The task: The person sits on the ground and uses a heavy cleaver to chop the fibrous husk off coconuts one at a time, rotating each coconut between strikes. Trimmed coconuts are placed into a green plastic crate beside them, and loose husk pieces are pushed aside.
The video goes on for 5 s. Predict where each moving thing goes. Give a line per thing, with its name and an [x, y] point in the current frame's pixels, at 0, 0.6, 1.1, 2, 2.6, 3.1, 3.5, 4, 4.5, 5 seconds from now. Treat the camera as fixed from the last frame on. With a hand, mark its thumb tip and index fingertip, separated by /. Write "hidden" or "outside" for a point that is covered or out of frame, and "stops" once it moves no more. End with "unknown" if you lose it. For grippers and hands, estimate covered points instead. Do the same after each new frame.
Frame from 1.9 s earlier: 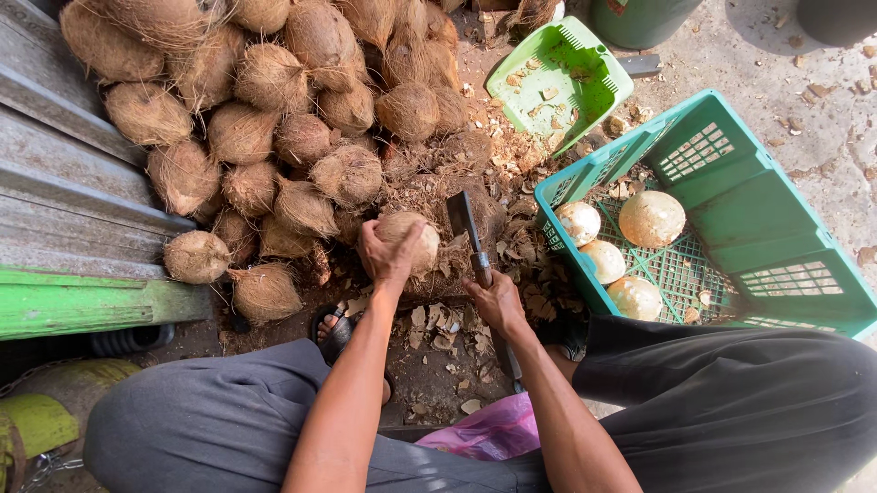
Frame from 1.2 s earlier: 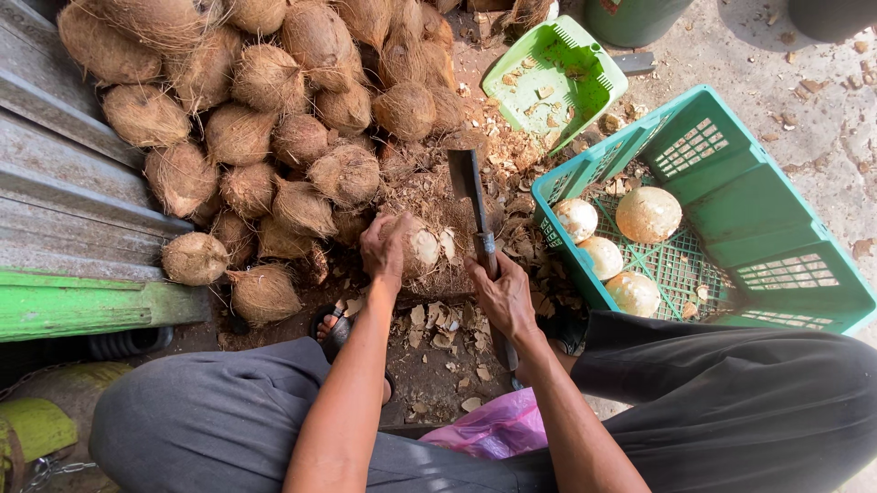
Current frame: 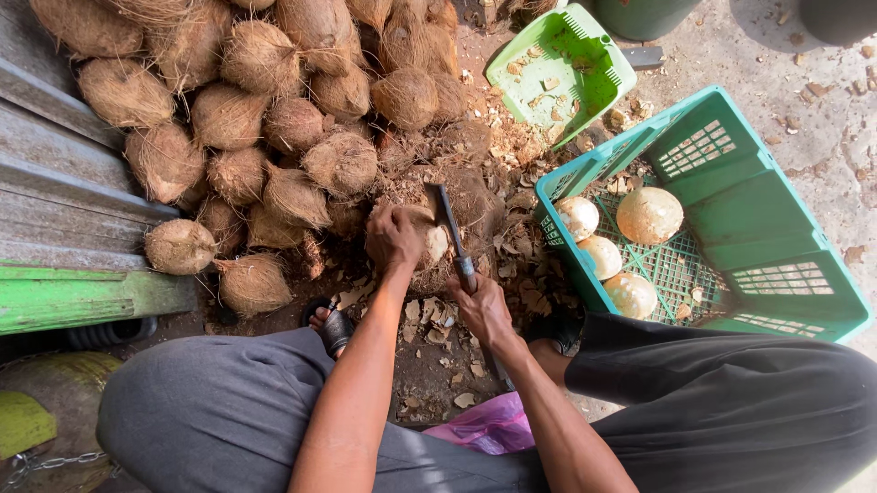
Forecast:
heavy long-handled cleaver: [465, 266] [472, 255] [470, 260] [489, 252] [464, 265] [472, 259] [466, 261] [487, 249] [484, 263] [462, 261]
right hand: [449, 276]/[468, 299] [459, 274]/[470, 292] [459, 271]/[479, 292] [465, 267]/[477, 292] [444, 282]/[462, 305] [452, 274]/[470, 296] [452, 276]/[470, 297] [469, 268]/[485, 290] [461, 272]/[472, 298] [452, 275]/[466, 299]

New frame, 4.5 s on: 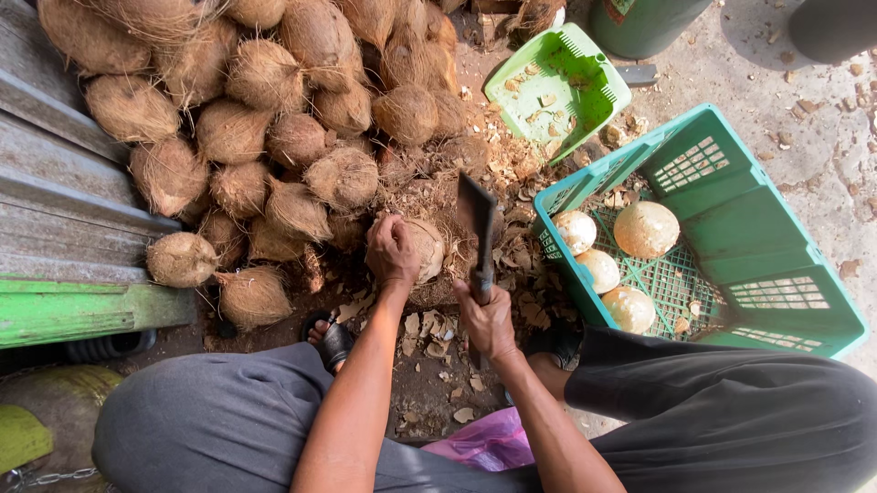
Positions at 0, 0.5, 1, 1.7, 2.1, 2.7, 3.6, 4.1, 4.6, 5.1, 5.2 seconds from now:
heavy long-handled cleaver: [482, 273] [460, 270] [467, 276] [465, 278] [461, 278] [452, 276] [461, 278] [458, 282] [466, 276] [467, 276] [466, 267]
left hand: [396, 221]/[403, 228] [398, 226]/[400, 224] [411, 223]/[397, 228] [399, 216]/[396, 217] [400, 216]/[399, 218] [394, 230]/[399, 232] [404, 227]/[402, 229] [401, 230]/[396, 229] [397, 229]/[394, 231] [420, 226]/[378, 220] [420, 222]/[381, 222]
right hand: [459, 281]/[471, 307] [450, 284]/[465, 307] [459, 296]/[465, 315] [445, 290]/[469, 311] [443, 290]/[467, 310] [447, 290]/[461, 301] stops

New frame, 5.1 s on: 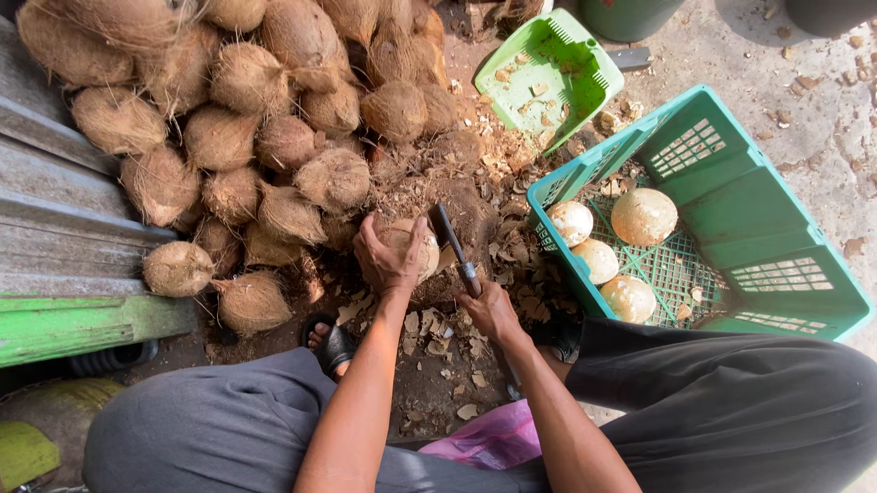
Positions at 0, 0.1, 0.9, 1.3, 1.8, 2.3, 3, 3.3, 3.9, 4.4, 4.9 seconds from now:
heavy long-handled cleaver: [467, 271] [466, 263] [494, 256] [468, 264] [456, 283] [462, 277] [459, 281] [457, 277] [474, 260] [469, 270] [466, 279]
left hand: [418, 223]/[375, 219] [417, 220]/[379, 221] [393, 220]/[394, 231] [386, 218]/[389, 232] [387, 226]/[394, 238] [392, 226]/[392, 230] [392, 227]/[391, 231] [410, 223]/[392, 227] [397, 219]/[378, 223] [398, 227]/[387, 228] [400, 227]/[385, 235]
right hand: [457, 291]/[470, 304] [454, 285]/[466, 297] [471, 277]/[480, 299] [454, 288]/[454, 299] [444, 283]/[461, 300] [447, 292]/[456, 312] [449, 284]/[465, 304] [442, 300]/[460, 311] [456, 276]/[474, 300] [458, 295]/[476, 311] [461, 302]/[470, 315]

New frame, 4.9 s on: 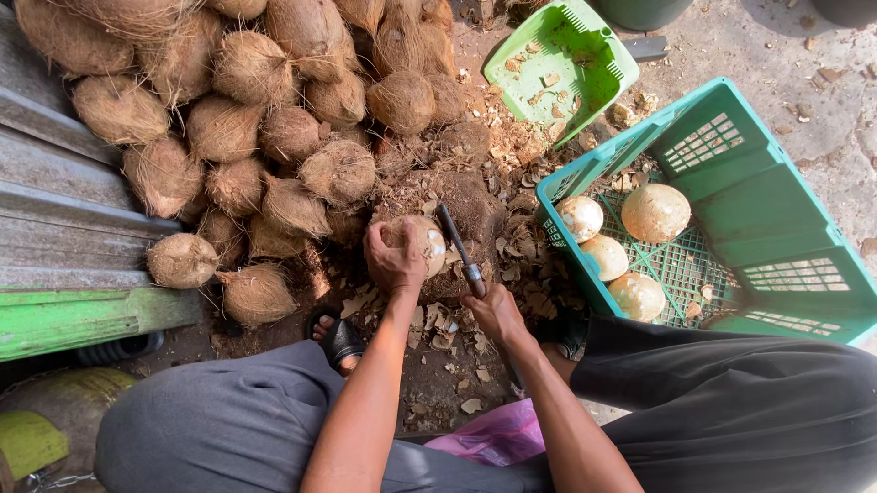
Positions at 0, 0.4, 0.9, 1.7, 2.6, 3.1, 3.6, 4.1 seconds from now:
heavy long-handled cleaver: [471, 273] [493, 253] [484, 264] [460, 268] [458, 265] [471, 263] [470, 265] [460, 269]
left hand: [406, 219]/[391, 227] [406, 205]/[392, 212] [398, 205]/[394, 208] [400, 213]/[402, 218] [408, 214]/[393, 210] [400, 213]/[393, 213] [397, 210]/[391, 208] [402, 208]/[378, 200]
right hand: [466, 296]/[475, 309] [469, 272]/[491, 295] [461, 268]/[476, 297] [463, 278]/[468, 299] [451, 277]/[465, 302] [463, 285]/[475, 302] [461, 287]/[456, 293] [458, 290]/[455, 298]

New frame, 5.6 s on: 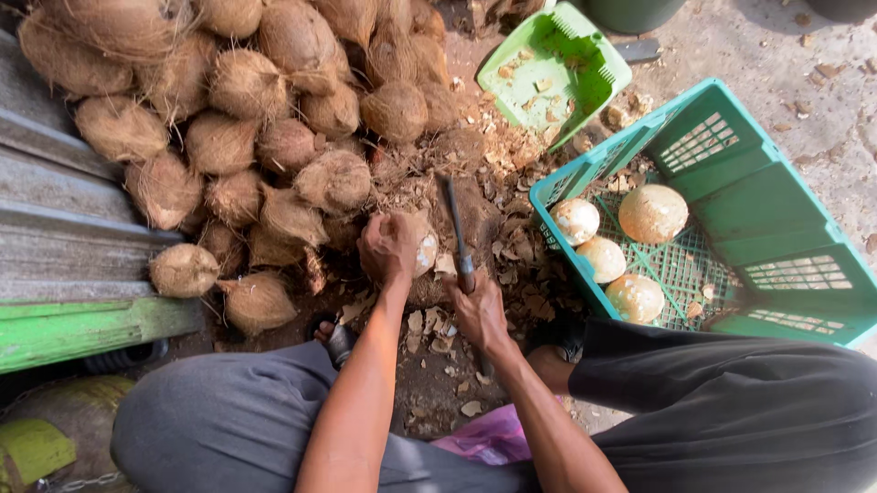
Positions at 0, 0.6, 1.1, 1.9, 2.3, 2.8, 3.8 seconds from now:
heavy long-handled cleaver: [465, 264] [467, 275] [469, 267] [470, 266] [467, 272] [472, 272] [459, 282]
left hand: [397, 218]/[391, 223] [395, 224]/[392, 233] [403, 224]/[386, 227] [413, 232]/[390, 225] [401, 223]/[383, 223] [406, 221]/[394, 221] [408, 220]/[385, 227]
right hand: [452, 281]/[463, 305] [449, 286]/[464, 307] [448, 284]/[464, 306] [452, 287]/[465, 300] [455, 285]/[469, 307] [460, 293]/[484, 308] [451, 305]/[465, 314]

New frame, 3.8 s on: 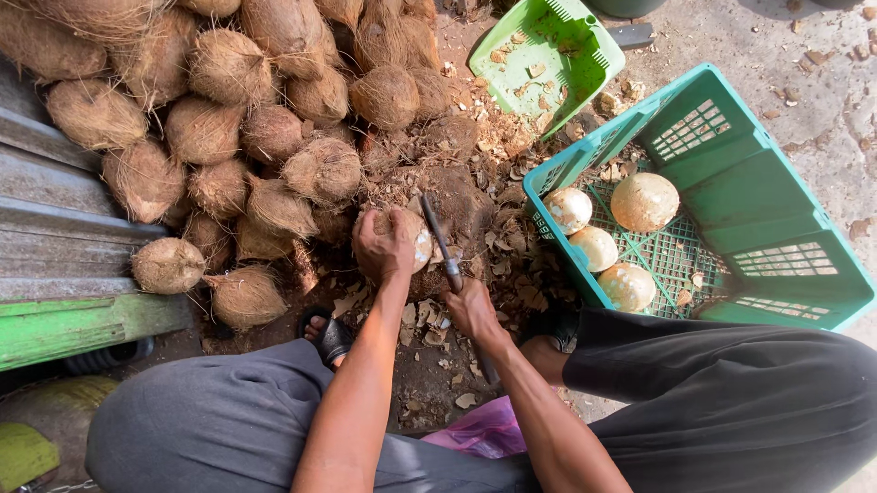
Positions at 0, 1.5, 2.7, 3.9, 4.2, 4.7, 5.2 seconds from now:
heavy long-handled cleaver: [452, 268] [449, 265] [484, 244] [457, 259] [446, 270] [446, 272] [468, 247]
left hand: [400, 206]/[376, 214] [398, 205]/[369, 222] [406, 202]/[398, 208] [389, 206]/[385, 224] [387, 211]/[383, 227] stops
right hand: [444, 291]/[458, 300] [441, 275]/[459, 294] [462, 262]/[481, 286] [445, 277]/[458, 293] [437, 283]/[443, 303] [438, 291]/[451, 305] [451, 267]/[468, 286]

